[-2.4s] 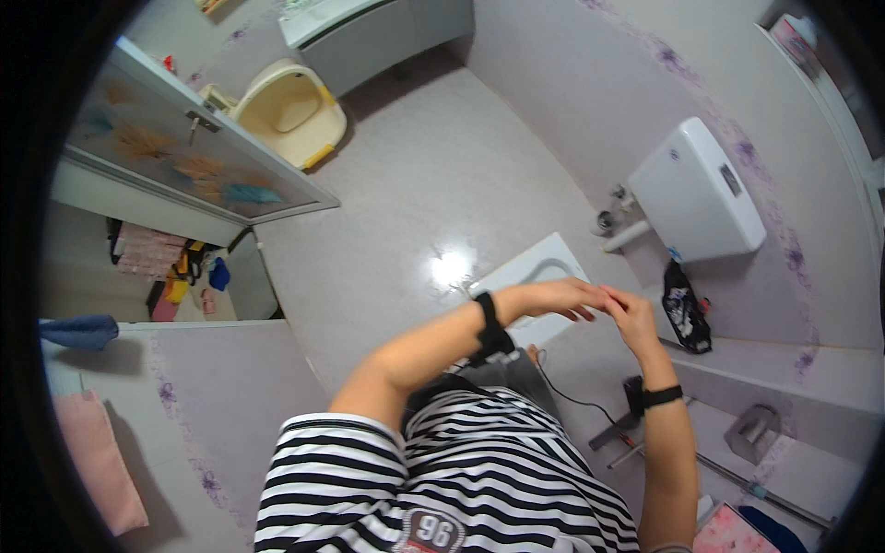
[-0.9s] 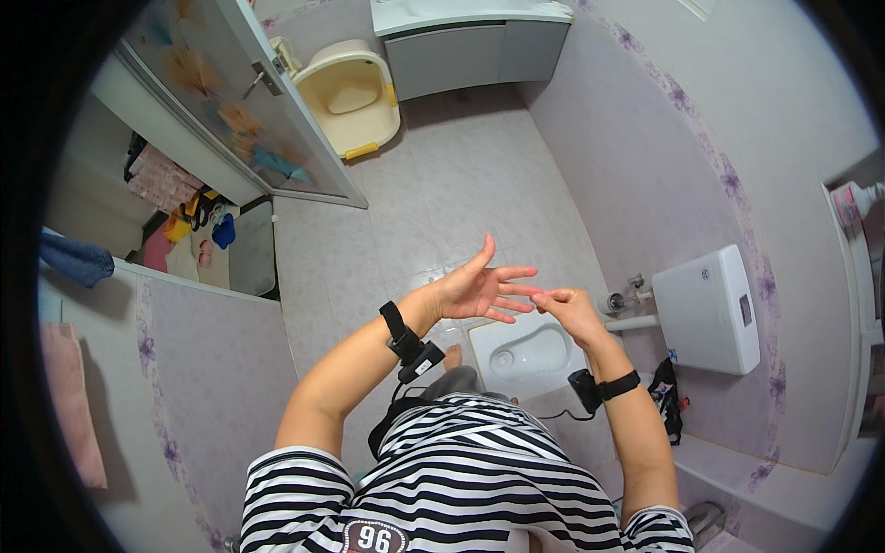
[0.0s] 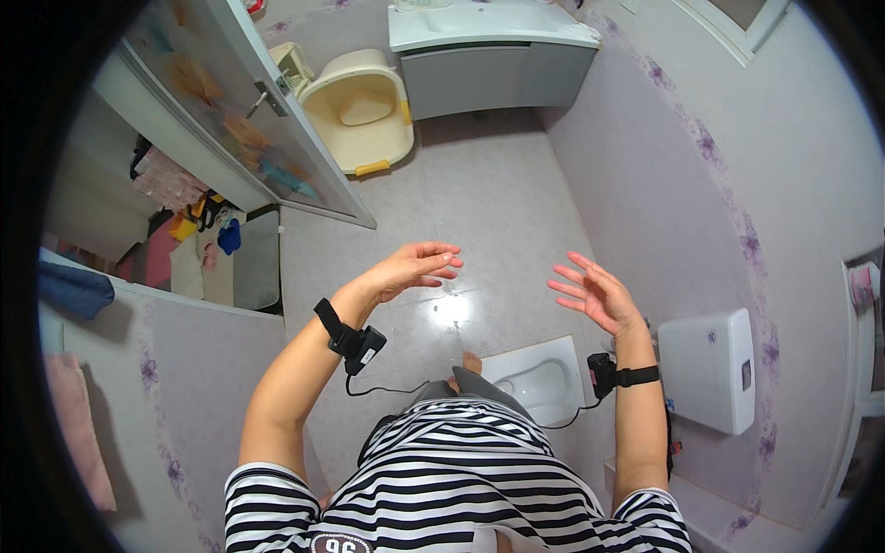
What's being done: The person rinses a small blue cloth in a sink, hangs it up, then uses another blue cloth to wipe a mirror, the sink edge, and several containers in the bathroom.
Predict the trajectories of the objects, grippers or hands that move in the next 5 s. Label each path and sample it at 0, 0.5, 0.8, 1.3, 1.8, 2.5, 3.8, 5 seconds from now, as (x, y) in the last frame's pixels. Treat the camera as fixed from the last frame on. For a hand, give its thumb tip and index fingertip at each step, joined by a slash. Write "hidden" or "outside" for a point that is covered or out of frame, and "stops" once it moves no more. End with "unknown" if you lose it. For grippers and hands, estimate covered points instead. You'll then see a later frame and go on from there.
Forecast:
blue cloth: (76, 289) (76, 289) (76, 289) (76, 289) (76, 289) hidden (454, 47) outside
left hand: (452, 254)/(458, 253) (382, 206)/(381, 190) (278, 222)/(276, 208) (137, 310)/(111, 297) unknown
right hand: (588, 266)/(570, 257) (496, 155)/(476, 179) (387, 117)/(408, 135) (286, 207)/(241, 184) (194, 252)/(188, 244) (194, 217)/(190, 206) (506, 14)/(513, 15) outside

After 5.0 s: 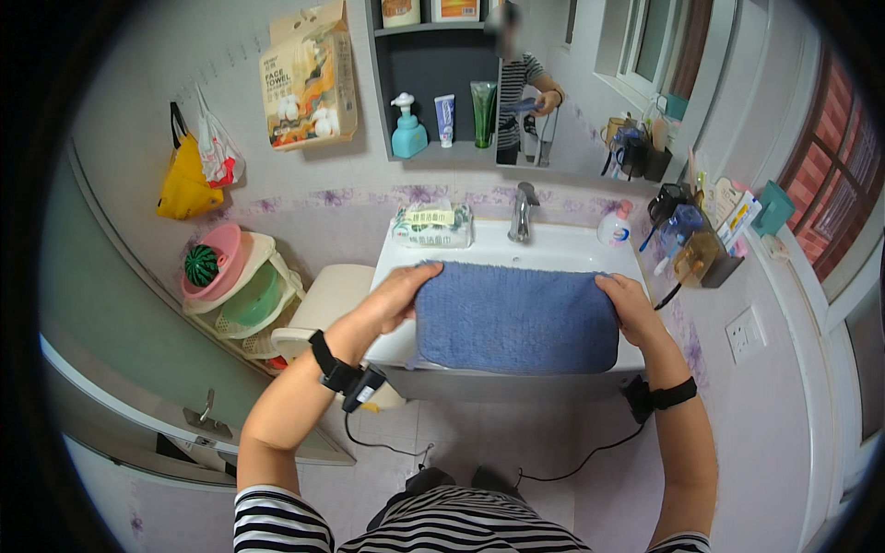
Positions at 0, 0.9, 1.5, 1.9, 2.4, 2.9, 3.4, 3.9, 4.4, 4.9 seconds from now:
blue cloth: (516, 318) (539, 170) outside outside (708, 5) outside outside outside outside (714, 9)
left hand: (438, 267)/(445, 282) (548, 197)/(561, 173) (506, 54)/(507, 20) (512, 21)/outside (503, 17)/outside (511, 27)/outside (506, 13)/outside (507, 14)/outside (500, 26)/outside (520, 23)/outside
right hand: (599, 278)/(594, 290) (579, 152)/(546, 153) outside outside outside outside outside outside outside outside

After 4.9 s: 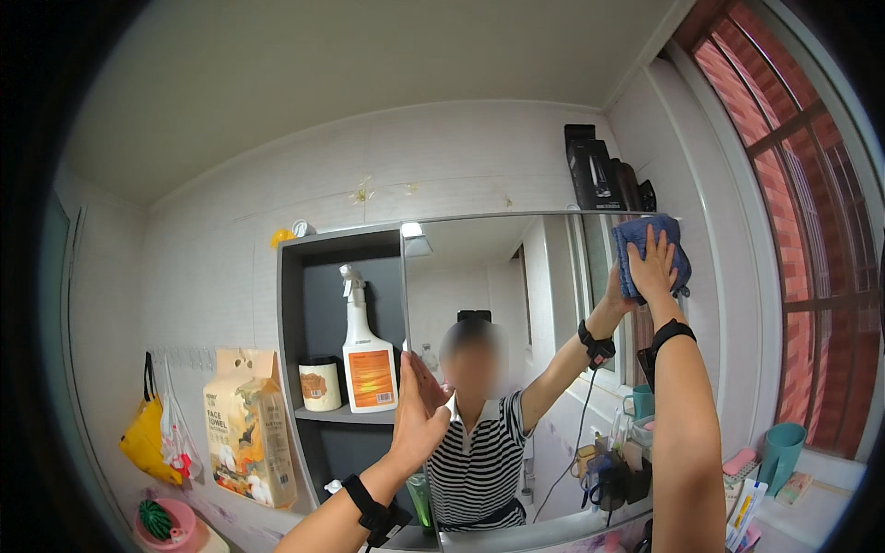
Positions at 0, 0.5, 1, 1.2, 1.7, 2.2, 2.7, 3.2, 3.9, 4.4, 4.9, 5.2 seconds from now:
blue cloth: (653, 257) (474, 231) (468, 428) (547, 293) (449, 394) (439, 353) (482, 263) (526, 350) (519, 365) (628, 345) (541, 409) (539, 422)
left hand: (440, 408)/(403, 355) (440, 403)/(409, 356) (392, 375)/(383, 350) (389, 386)/(382, 358) (356, 403)/(355, 372) (366, 403)/(365, 371) (375, 407)/(372, 377) (434, 415)/(409, 380) (411, 432)/(418, 385) (424, 432)/(417, 384) stops
right hand: (628, 245)/(649, 225) (450, 257)/(454, 216) (469, 452)/(441, 428) (519, 325)/(524, 288) (442, 419)/(423, 382) (429, 389)/(417, 346) (458, 297)/(458, 257) (508, 385)/(510, 343) (504, 398)/(505, 357) (605, 354)/(628, 324) (515, 431)/(532, 396) (520, 453)/(517, 418)

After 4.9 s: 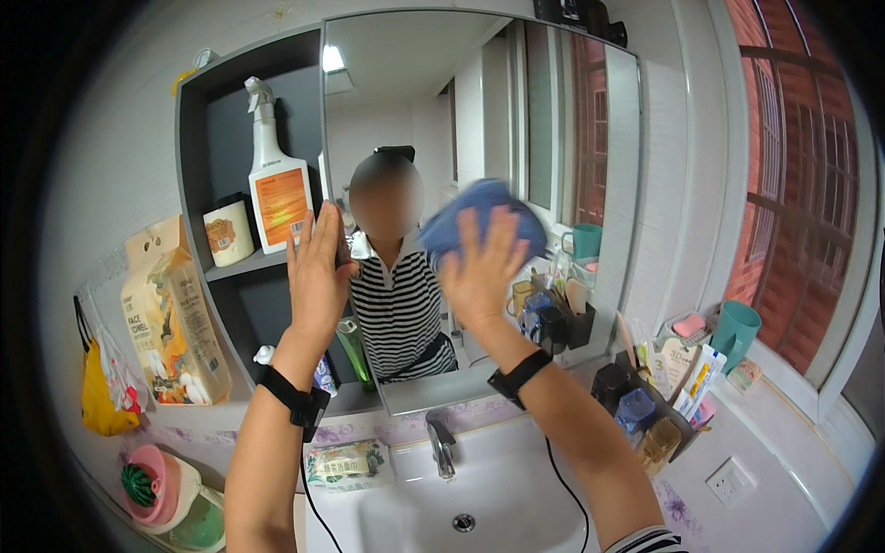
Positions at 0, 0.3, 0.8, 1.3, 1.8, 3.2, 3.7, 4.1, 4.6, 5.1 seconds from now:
blue cloth: (483, 229) (480, 246) (589, 236) (396, 321) (619, 266) (443, 355) (405, 291) (415, 354) (387, 342) (573, 323)
left hand: (346, 266)/(335, 206) (344, 265)/(335, 203) (345, 265)/(335, 204) (331, 251)/(338, 204) (345, 281)/(340, 205) (339, 312)/(309, 276) (318, 394)/(290, 359) (322, 407)/(293, 372) (342, 403)/(314, 370) (374, 402)/(350, 372)
right hand: (453, 256)/(472, 214) (459, 284)/(455, 240) (559, 227)/(592, 213) (397, 360)/(370, 332) (598, 253)/(627, 246) (428, 391)/(419, 360) (387, 331)/(382, 288) (414, 387)/(388, 363) (386, 380)/(362, 347) (547, 325)/(579, 306)

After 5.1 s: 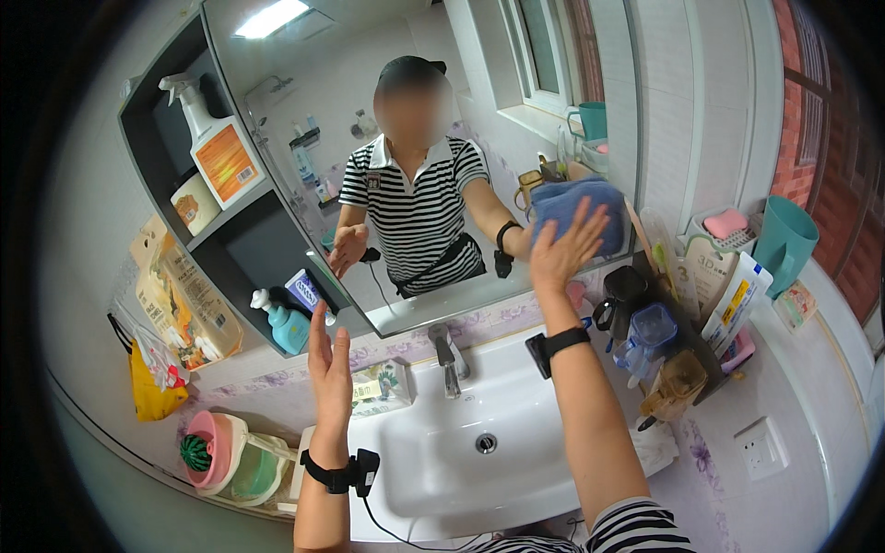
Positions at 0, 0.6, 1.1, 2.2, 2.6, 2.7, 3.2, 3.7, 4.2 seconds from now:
blue cloth: (577, 218) (486, 281) (550, 260) (412, 295) (570, 224) (546, 218) (401, 266) (585, 197) (370, 271)
left hand: (343, 330)/(323, 302) (335, 354)/(315, 325) (357, 339)/(335, 309) (343, 355)/(317, 324) (355, 343)/(331, 315) (347, 343)/(323, 315) (313, 341)/(297, 317) (303, 332)/(281, 306) (297, 323)/(275, 297)
right hand: (546, 222)/(582, 197) (456, 288)/(499, 269) (529, 256)/(570, 245) (420, 326)/(389, 313) (540, 219)/(578, 198) (510, 224)/(544, 196) (404, 300)/(373, 280) (567, 180)/(606, 177) (378, 309)/(342, 287)

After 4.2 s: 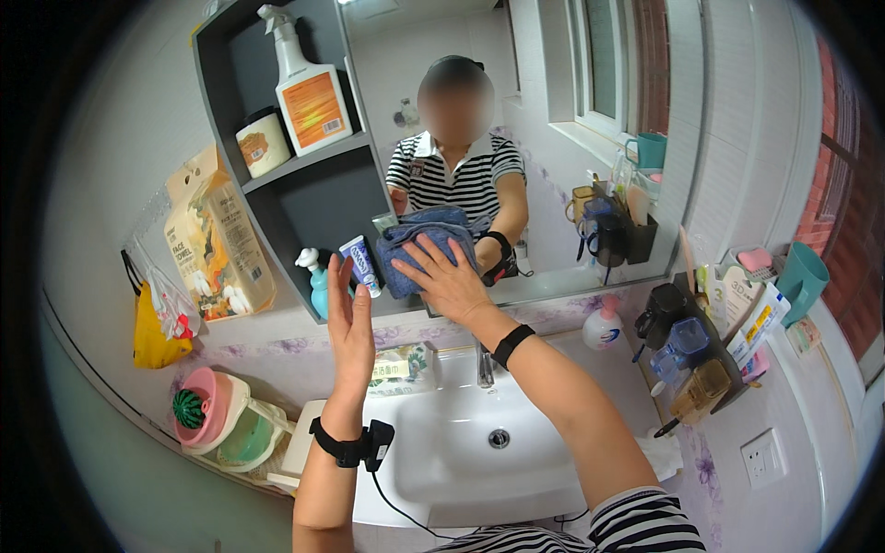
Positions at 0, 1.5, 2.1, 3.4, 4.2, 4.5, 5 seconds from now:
blue cloth: (426, 250) (543, 147) (520, 98) (399, 156) (509, 78) (422, 165) (653, 88)
left hand: (360, 285)/(334, 255) (376, 240)/(340, 203) (355, 242)/(318, 209) (351, 204)/(314, 169) (368, 187)/(331, 150) (366, 180)/(329, 141) unknown
right hand: (425, 289)/(396, 260) (518, 188)/(522, 143) (481, 128)/(501, 83) (401, 206)/(372, 164) (470, 118)/(479, 66) (428, 212)/(397, 175) (624, 67)/(662, 64)

